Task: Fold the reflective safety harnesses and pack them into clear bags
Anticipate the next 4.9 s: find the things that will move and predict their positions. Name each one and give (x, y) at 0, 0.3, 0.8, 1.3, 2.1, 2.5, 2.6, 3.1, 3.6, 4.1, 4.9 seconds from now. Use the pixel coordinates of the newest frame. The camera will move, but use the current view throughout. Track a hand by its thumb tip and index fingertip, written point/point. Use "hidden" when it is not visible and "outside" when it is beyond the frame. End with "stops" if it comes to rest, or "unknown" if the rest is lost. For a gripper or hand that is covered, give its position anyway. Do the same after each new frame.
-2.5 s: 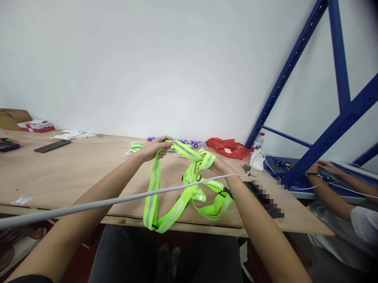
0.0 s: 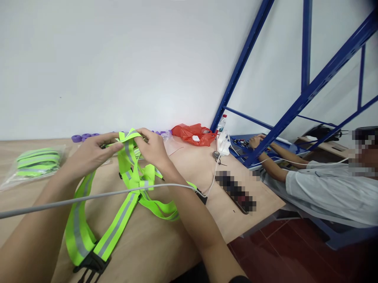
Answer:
neon green reflective safety harness: (127, 193) (129, 192) (130, 196) (127, 189) (127, 175) (139, 186) (142, 188) (140, 188) (139, 195) (133, 194) (130, 183)
left hand: (128, 142)/(123, 145) (129, 144)/(125, 145) (122, 139)/(121, 143) (86, 122)/(91, 117) (11, 103)/(9, 111) (105, 156)/(104, 150) (115, 164)/(116, 152) (115, 148)/(134, 141) (118, 151)/(119, 163) (128, 149)/(127, 132) (109, 141)/(110, 149)
right hand: (134, 135)/(130, 137) (136, 137)/(137, 148) (128, 140)/(131, 150) (130, 163)/(125, 152) (152, 149)/(147, 144) (151, 132)/(155, 139) (148, 131)/(153, 140) (145, 131)/(150, 138) (126, 154)/(130, 142) (126, 152)/(124, 139) (142, 134)/(143, 126)

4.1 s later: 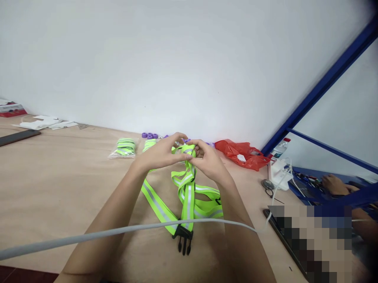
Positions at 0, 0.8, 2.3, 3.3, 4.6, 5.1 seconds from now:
neon green reflective safety harness: (187, 193) (188, 183) (186, 163) (179, 182) (182, 189) (183, 194)
left hand: (191, 155)/(190, 140) (183, 146)/(179, 151) (166, 132)/(174, 113) (184, 149)/(187, 141) (189, 157)/(187, 159) (213, 174)/(190, 182)
right hand: (187, 156)/(186, 145) (205, 145)/(205, 138) (247, 161)/(218, 171) (189, 153)/(189, 133) (190, 162)/(188, 145) (201, 150)/(203, 138)

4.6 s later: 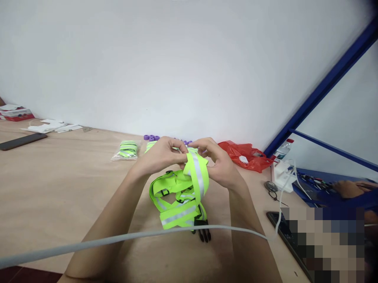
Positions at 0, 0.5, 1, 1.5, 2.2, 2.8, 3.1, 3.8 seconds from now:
neon green reflective safety harness: (183, 191) (185, 197) (191, 180) (188, 181) (176, 159) (168, 148) (166, 149) (174, 153)
left hand: (191, 159)/(188, 162) (214, 176)/(191, 185) (178, 134)/(181, 114) (162, 121)/(149, 94) (139, 109)/(103, 74) (121, 109)/(78, 66) (91, 110)/(34, 60) (68, 106)/(12, 80)
right hand: (191, 165)/(189, 148) (202, 153)/(204, 140) (213, 147)/(220, 141) (217, 171)/(214, 173) (209, 163)/(206, 151) (207, 151)/(208, 137) (225, 142)/(225, 139) (251, 131)/(247, 134)

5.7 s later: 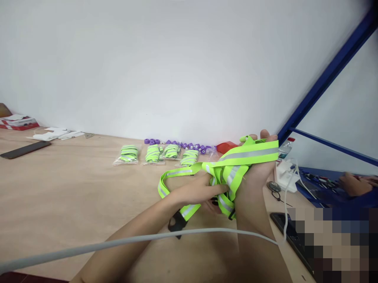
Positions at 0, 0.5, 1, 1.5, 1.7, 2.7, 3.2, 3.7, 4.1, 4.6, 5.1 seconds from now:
neon green reflective safety harness: (219, 175) (204, 162) (188, 161) (187, 166) (185, 169) (186, 172) (185, 172) (168, 171) (165, 164) (156, 171) (169, 176)
left hand: (232, 192)/(228, 186) (196, 157)/(196, 145) (187, 143)/(183, 134) (185, 150)/(187, 133) (171, 140)/(171, 127) (153, 144)/(158, 128) (149, 153)/(146, 174) (109, 107)/(126, 129) (91, 99)/(117, 111) (136, 112)/(159, 132) (140, 127)/(162, 155)

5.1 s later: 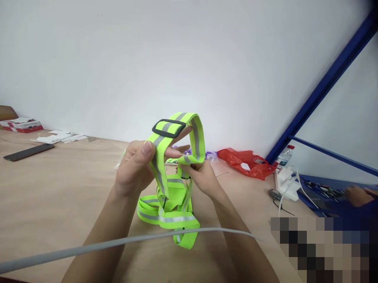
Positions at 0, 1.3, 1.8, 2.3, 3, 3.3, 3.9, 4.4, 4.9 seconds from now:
neon green reflective safety harness: (173, 182) (158, 183) (155, 182) (162, 180) (178, 194) (178, 198) (174, 192) (172, 189) (163, 189)
left hand: (153, 138)/(168, 162) (58, 102)/(105, 108) (34, 101)/(88, 104) (109, 109)/(126, 115) (186, 151)/(181, 145) (199, 160)/(196, 150) (187, 154)/(186, 134) (176, 141)/(173, 139) (169, 134)/(166, 127)
right hand: (179, 163)/(178, 164) (204, 164)/(202, 168) (192, 165)/(185, 161) (197, 157)/(195, 159) (203, 161)/(193, 153) (202, 165)/(188, 152) (202, 163)/(193, 147) (205, 162)/(198, 163) (183, 165)/(185, 161)

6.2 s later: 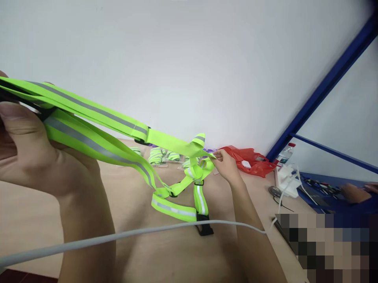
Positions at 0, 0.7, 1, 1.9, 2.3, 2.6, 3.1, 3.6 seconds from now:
neon green reflective safety harness: (151, 161) (140, 168) (135, 172) (157, 195) (160, 195) (159, 198) (162, 201) (168, 213)
right hand: (209, 157)/(213, 156) (200, 208)/(197, 193) (201, 228)/(197, 214) (263, 244)/(244, 225) (252, 230)/(237, 218) (189, 218)/(181, 212) (201, 218)/(188, 215) (199, 221)/(196, 219)

